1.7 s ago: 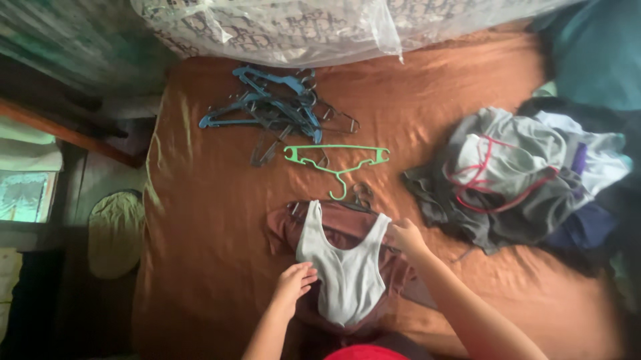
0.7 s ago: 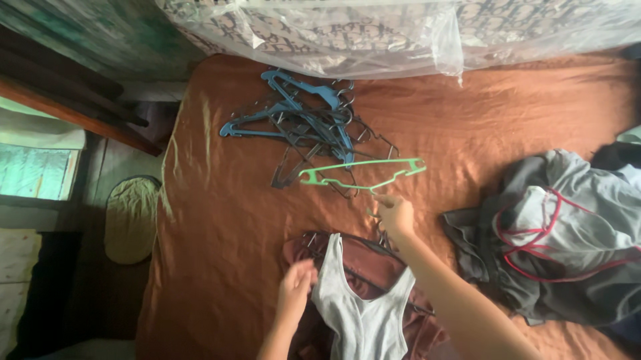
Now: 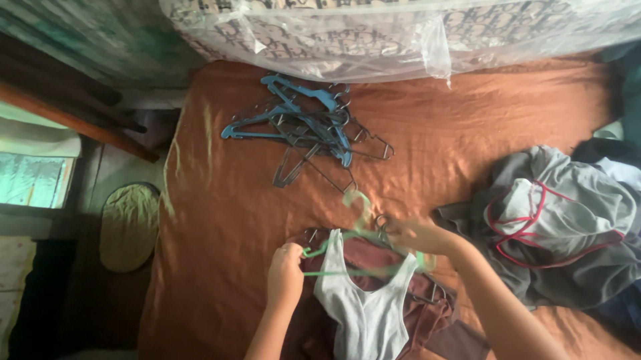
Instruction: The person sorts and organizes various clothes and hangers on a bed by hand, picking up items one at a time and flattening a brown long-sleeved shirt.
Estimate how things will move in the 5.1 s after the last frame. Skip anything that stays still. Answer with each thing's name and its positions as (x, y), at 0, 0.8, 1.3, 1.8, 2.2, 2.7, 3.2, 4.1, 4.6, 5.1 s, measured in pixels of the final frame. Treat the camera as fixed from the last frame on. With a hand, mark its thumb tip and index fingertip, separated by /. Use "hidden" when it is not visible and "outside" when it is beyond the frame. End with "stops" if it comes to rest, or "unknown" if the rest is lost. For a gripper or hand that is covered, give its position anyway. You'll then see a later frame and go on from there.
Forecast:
green plastic hanger: (363, 252) (324, 154) stops
light grey tank top: (367, 312) (367, 312) (367, 312) (367, 312) (367, 312) (368, 353) (375, 359) outside outside (359, 354)
thin black hanger: (373, 242) (373, 242) (373, 242) (375, 246) (382, 252) (350, 301) (339, 335) (399, 337) (420, 345) (424, 314)
left hand: (296, 255)/(299, 254) (279, 272)/(275, 262) (293, 283)/(293, 277) (299, 299)/(301, 294) (297, 307)/(299, 302) (289, 316)/(271, 291) (316, 329)/(303, 331) (304, 336)/(296, 324) (302, 322)/(301, 320) (280, 300)/(287, 299)
right hand: (393, 235)/(390, 229) (380, 202)/(382, 195) (417, 267)/(415, 261) (413, 290)/(421, 274) (403, 298)/(412, 282) (432, 283)/(425, 272) (434, 288)/(428, 287) (508, 284)/(484, 278) (536, 300)/(510, 303) (570, 297)/(541, 300)

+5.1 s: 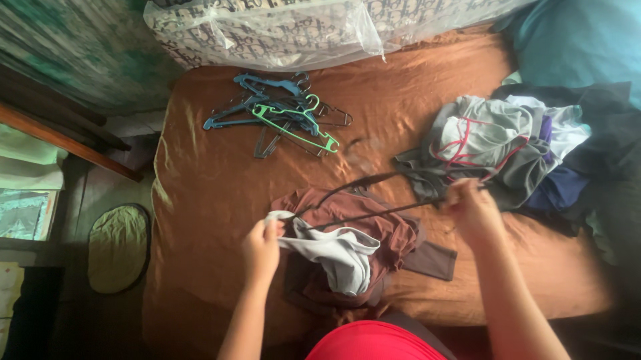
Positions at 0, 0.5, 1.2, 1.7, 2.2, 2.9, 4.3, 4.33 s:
light grey tank top: (339, 255) (347, 255) (338, 245) (453, 189) (546, 107) (542, 130) stops
thin black hanger: (375, 199) (328, 181) (262, 233) (250, 236) (262, 231) (299, 218) (296, 119) (296, 119)
reddish-brown top: (366, 224) (366, 224) (366, 224) (366, 224) (366, 224) (366, 224) (339, 255) (340, 253)
left hand: (274, 221)/(279, 225) (324, 239)/(321, 215) (254, 212)/(278, 207) (237, 213)/(276, 212) (266, 213)/(293, 215) (310, 247)/(324, 252) (319, 259)/(322, 232) (320, 259)/(324, 231)
right hand: (471, 180)/(456, 189) (426, 199)/(407, 205) (369, 243)/(356, 227) (501, 162)/(483, 156) (538, 142)/(548, 132) (390, 197)/(374, 206) (351, 251)/(349, 242) (355, 241)/(356, 230)

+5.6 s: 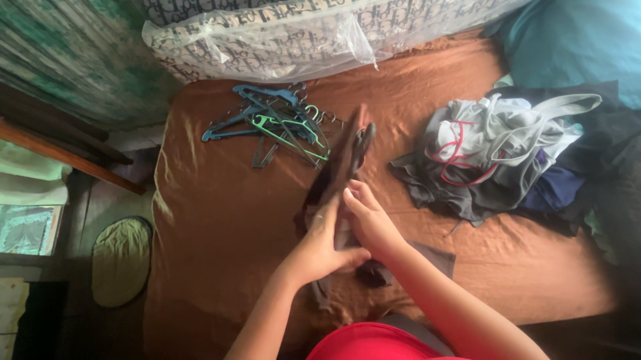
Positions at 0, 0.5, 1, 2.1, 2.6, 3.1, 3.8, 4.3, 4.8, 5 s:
reddish-brown top: (339, 185) (340, 180) (347, 192) (315, 230) (306, 223) (310, 235) (325, 218) (531, 91) (494, 141) (494, 141)
wide black plastic hanger: (363, 145) (342, 154) (367, 170) (360, 184) (381, 176) (370, 183) (313, 113) stops
dark brown long-sleeved shirt: (376, 265) (376, 265) (376, 265) (376, 265) (376, 265) (376, 265) (376, 265) (376, 265) (376, 265) (372, 199)
left hand: (359, 246)/(337, 192) (289, 192)/(288, 184) (302, 207)/(303, 198) (296, 212)/(298, 207) (253, 208)/(259, 207) (267, 227)/(272, 228) (303, 213)/(312, 205) (294, 213)/(302, 207) (302, 235)/(309, 231) (300, 252)/(306, 250)
right hand: (350, 193)/(343, 187) (384, 162)/(395, 146) (423, 155)/(428, 146) (455, 166)/(438, 166) (480, 192)/(467, 191) (434, 203)/(425, 204) (338, 228)/(322, 195) (567, 82)/(575, 58) (383, 221)/(381, 203) (362, 228)/(360, 227)

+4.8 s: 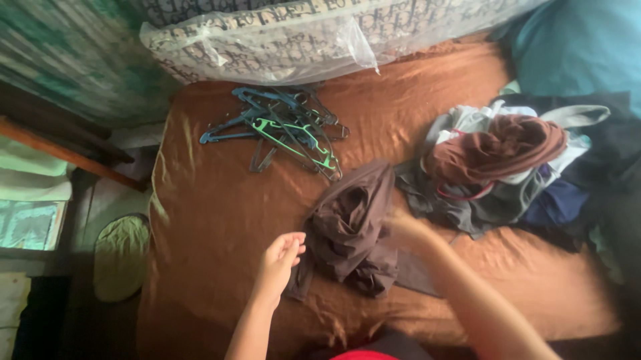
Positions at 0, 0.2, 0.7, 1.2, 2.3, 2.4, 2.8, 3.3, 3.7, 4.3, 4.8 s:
dark brown long-sleeved shirt: (353, 230) (353, 229) (348, 224) (360, 205) (345, 220) (340, 226) (328, 255) (333, 255) (326, 266) (313, 259) (316, 260)
curved black hanger: hidden hidden hidden (283, 203) (268, 219) (276, 223) (308, 242) (307, 236) (312, 254) (383, 208) (294, 116)
left hand: (295, 241)/(303, 237) (294, 258)/(300, 255) (294, 257)/(301, 258) (295, 200)/(309, 194) (278, 214)/(275, 212) (289, 218)/(285, 215) (320, 233)/(317, 227) (307, 237)/(304, 233) (308, 238)/(308, 228) (269, 237)/(272, 220) (276, 243)/(279, 226)
right hand: (382, 225)/(380, 206) (361, 231)/(358, 229) (368, 196)/(359, 198) (402, 196)/(376, 198) (465, 202)/(471, 195) (447, 203)/(465, 191) (387, 203)/(390, 179) (420, 207)/(406, 200) (425, 174)/(410, 174) (497, 192)/(479, 192) (411, 176)/(402, 171)

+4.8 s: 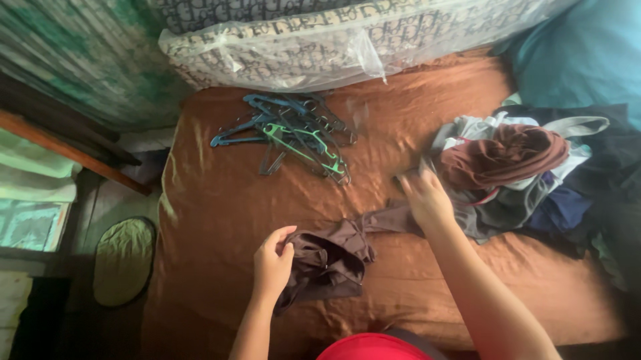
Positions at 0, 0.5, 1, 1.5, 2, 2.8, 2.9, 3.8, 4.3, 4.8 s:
dark brown long-sleeved shirt: (329, 260) (332, 260) (330, 243) (362, 236) (341, 237) (342, 248) (349, 251) (335, 254) (343, 254) (350, 250)
left hand: (289, 244)/(292, 227) (301, 237)/(303, 220) (275, 213)/(285, 204) (355, 245)/(345, 226) (334, 201)/(340, 208) (314, 241)/(303, 233) (340, 264)/(324, 236) (321, 215)/(324, 223) (341, 229)/(330, 206) (320, 225)/(324, 224)
right hand: (418, 182)/(409, 178) (346, 238)/(343, 222) (388, 204)/(376, 197) (375, 191)/(362, 183) (367, 233)/(376, 205) (370, 222)/(371, 213) (370, 216)/(363, 212) (356, 228)/(356, 230) (366, 221)/(355, 213) (398, 198)/(387, 191)

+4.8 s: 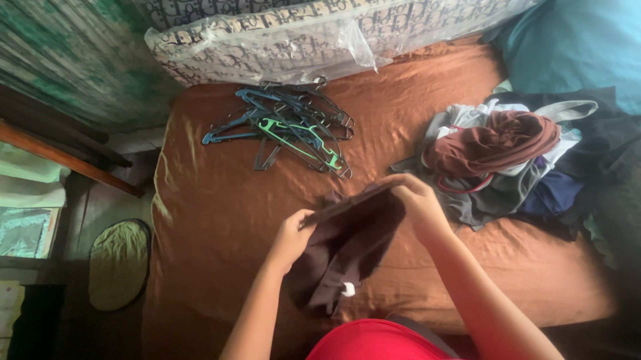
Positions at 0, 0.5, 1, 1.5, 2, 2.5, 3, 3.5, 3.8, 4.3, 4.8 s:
dark brown long-sleeved shirt: (346, 243) (353, 236) (379, 232) (403, 241) (394, 225) (419, 233) (390, 212) (407, 214) (398, 211) (403, 216) (420, 223)
left hand: (315, 220)/(319, 219) (417, 258)/(426, 242) (360, 243)/(363, 218) (380, 249)/(383, 219) (360, 218)/(371, 197) (394, 210)/(405, 188) (393, 217)/(408, 198) (386, 197)/(389, 179) (374, 191)/(379, 178) (382, 196)/(393, 179) (407, 216)/(421, 201)
right hand: (391, 189)/(380, 183) (356, 233)/(351, 229) (357, 219)/(356, 206) (379, 217)/(379, 204) (376, 204)/(375, 190) (385, 178)/(381, 164) (386, 197)/(383, 185) (387, 179)/(389, 166) (394, 170)/(394, 163) (397, 179)/(396, 173) (401, 178)/(402, 172)

